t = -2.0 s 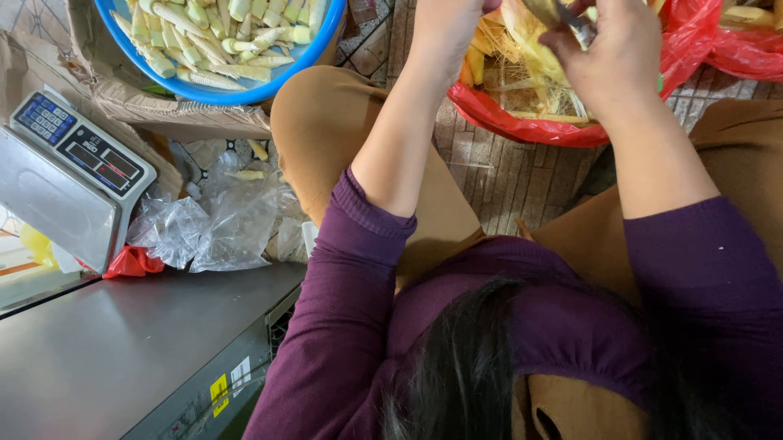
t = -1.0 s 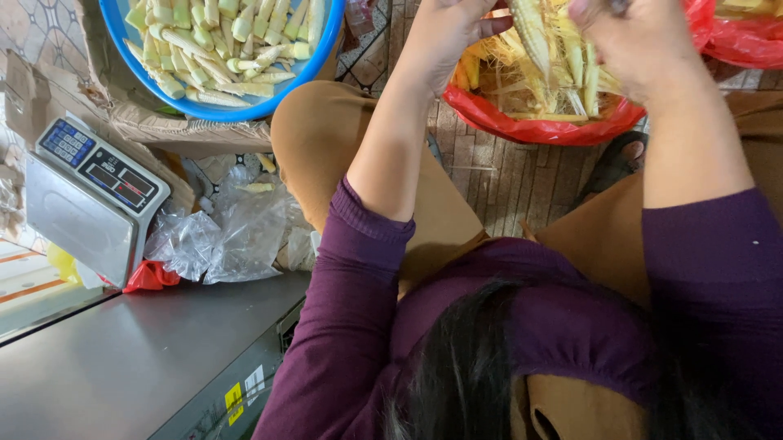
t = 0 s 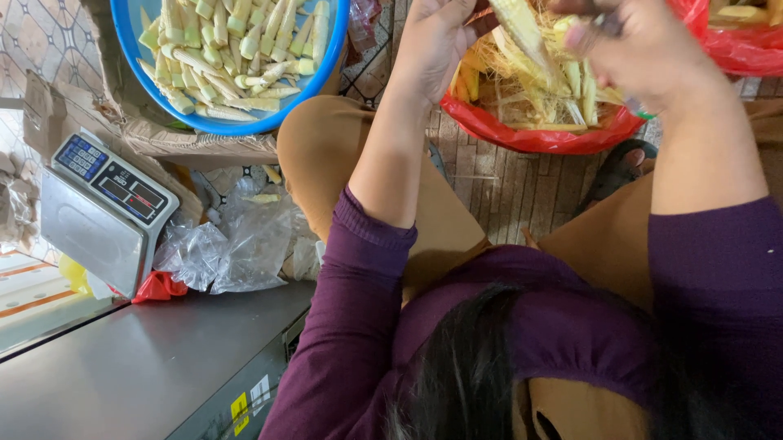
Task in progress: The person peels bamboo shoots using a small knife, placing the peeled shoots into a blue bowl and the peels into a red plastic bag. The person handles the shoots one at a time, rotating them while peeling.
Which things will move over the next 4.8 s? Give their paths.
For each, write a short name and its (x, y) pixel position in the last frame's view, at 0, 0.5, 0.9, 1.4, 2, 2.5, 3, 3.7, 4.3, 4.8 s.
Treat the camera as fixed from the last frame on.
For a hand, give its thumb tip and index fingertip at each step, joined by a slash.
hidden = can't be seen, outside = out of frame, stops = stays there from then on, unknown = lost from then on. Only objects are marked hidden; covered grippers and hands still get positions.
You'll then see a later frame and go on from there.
green-handled utility knife: (615, 43) (627, 23) (625, 13) (606, 40) (568, 45) (606, 57) (661, 19) (636, 28) (637, 38) outside
peeled baby corn cob: (524, 31) (515, 50) (525, 39) (535, 55) (528, 42) outside outside (512, 13) outside (517, 6)
left hand: outside (488, 1)/outside (491, 0)/outside (519, 12)/outside (521, 9)/(516, 15) outside outside outside outside outside
right hand: (559, 39)/(553, 8) (577, 17)/(585, 11) (586, 8)/outside (567, 9)/outside (532, 30)/(550, 34) (581, 1)/outside (604, 20)/(591, 9) (592, 18)/outside (585, 39)/outside outside

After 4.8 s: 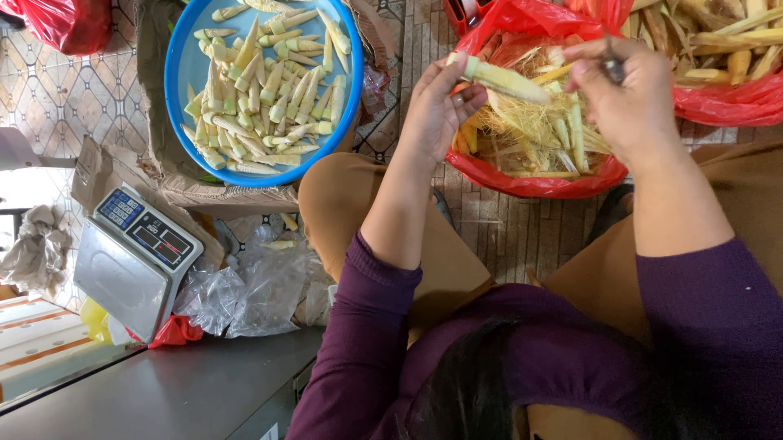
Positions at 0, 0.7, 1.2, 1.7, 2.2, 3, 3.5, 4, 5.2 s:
green-handled utility knife: (614, 71) (589, 92) (596, 83) hidden hidden outside (640, 42) (551, 122) (563, 115)
peeled baby corn cob: (499, 79) (459, 41) (254, 70) hidden hidden hidden hidden hidden hidden
baby corn in pale husk: hidden hidden hidden hidden hidden outside (580, 74) (519, 87) (529, 92)
left hand: (464, 62)/(462, 69) (409, 39)/(412, 42) (230, 71)/(247, 85) unknown
right hand: (576, 71)/(561, 59) (572, 101)/(590, 59) (570, 96)/(577, 78) (558, 84)/(555, 50) outside outside (621, 73)/(600, 31) (516, 118)/(535, 93) (554, 97)/(545, 62)

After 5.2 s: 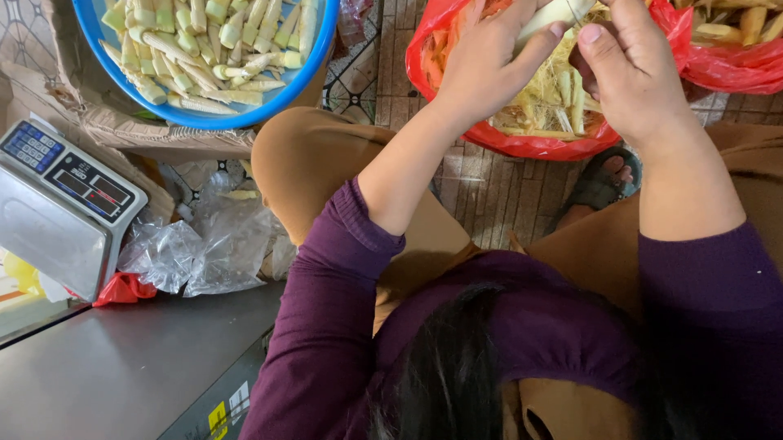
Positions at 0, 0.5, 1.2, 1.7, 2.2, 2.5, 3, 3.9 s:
green-handled utility knife: (590, 55) (577, 56) (580, 42) (580, 49) (604, 95) (596, 56) (593, 55) (608, 89)
baby corn in pale husk: (551, 21) (551, 23) (558, 35) (555, 47) (521, 43) (532, 46) (564, 47) (578, 52)
left hand: (556, 29)/(555, 6) (555, 33)/outside (557, 49)/(551, 24) (555, 54)/(552, 62) (536, 35)/(548, 11) (528, 20)/outside (550, 37)/(574, 32) (579, 42)/(567, 44)
right hand: (584, 29)/outside (583, 23)/outside (572, 35)/(581, 6) (574, 42)/(580, 23) (592, 13)/(580, 20) (543, 46)/(568, 33) (543, 51)/(580, 15) (586, 40)/(598, 13)

